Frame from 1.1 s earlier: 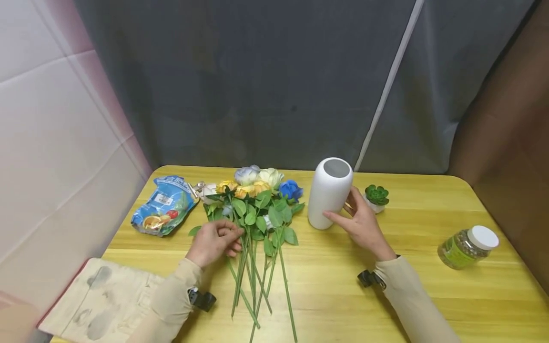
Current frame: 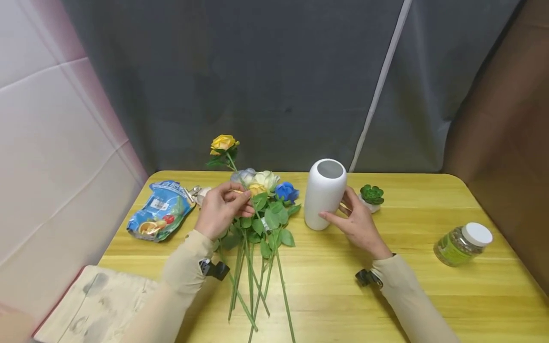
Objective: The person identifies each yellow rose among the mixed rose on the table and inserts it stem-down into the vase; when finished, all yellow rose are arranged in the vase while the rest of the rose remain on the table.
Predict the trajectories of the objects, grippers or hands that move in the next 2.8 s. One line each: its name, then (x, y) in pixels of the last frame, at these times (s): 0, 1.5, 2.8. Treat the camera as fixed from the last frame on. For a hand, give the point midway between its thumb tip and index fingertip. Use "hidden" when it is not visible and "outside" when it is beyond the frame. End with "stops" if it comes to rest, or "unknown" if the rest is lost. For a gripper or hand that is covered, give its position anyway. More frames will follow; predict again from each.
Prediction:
yellow rose: (224, 145) (253, 104) (257, 47)
left hand: (239, 193) (269, 159) (282, 106)

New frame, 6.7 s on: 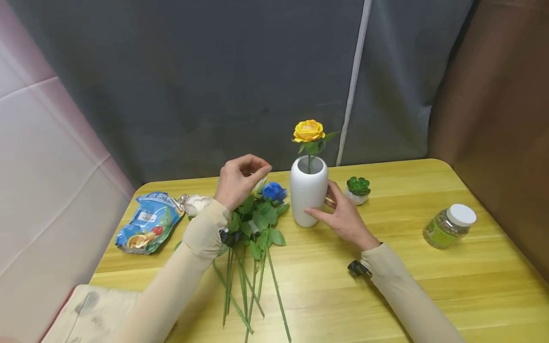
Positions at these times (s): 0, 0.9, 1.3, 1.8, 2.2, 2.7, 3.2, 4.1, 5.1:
yellow rose: hidden (226, 197) (226, 197) (222, 190) (224, 178) (237, 160) (244, 139) (255, 109) (254, 48)
left hand: (259, 169) (218, 238) (225, 243) (220, 237) (224, 226) (238, 210) (247, 189) (260, 162) (268, 110)

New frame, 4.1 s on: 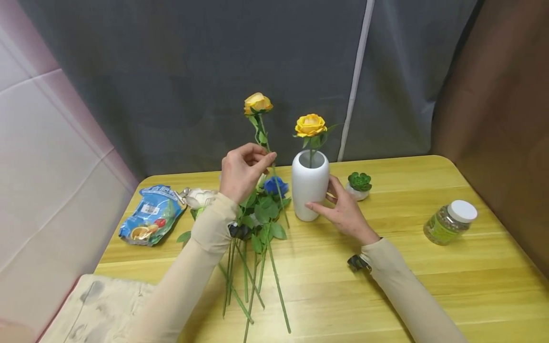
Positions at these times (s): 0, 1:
yellow rose: (257, 104) (257, 42)
left hand: (262, 156) (270, 105)

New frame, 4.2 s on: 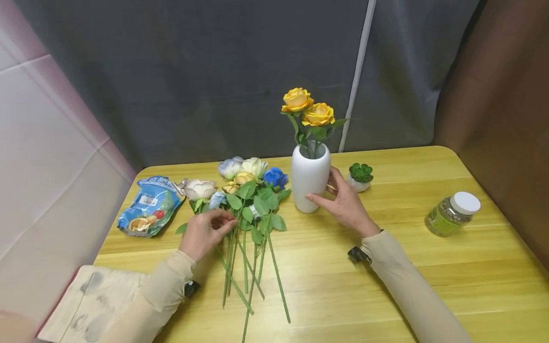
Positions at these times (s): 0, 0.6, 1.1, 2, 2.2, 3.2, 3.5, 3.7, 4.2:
yellow rose: (244, 178) (242, 177) (236, 169) (259, 138) (265, 130) (264, 60) (255, 41) (252, 32) (229, 11)
left hand: (225, 221) (224, 222) (222, 215) (247, 187) (252, 181) (265, 127) (265, 111) (264, 103) (255, 85)

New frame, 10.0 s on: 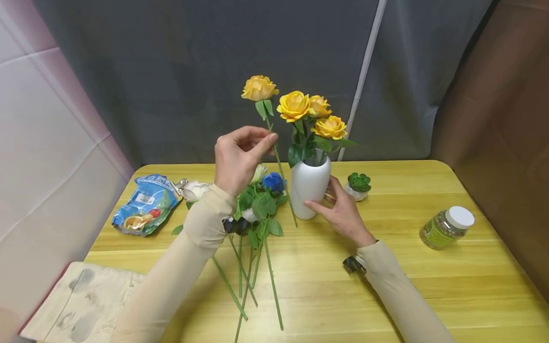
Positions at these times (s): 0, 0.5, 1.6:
yellow rose: (259, 89) (239, 46) (238, 60)
left hand: (264, 136) (257, 99) (260, 108)

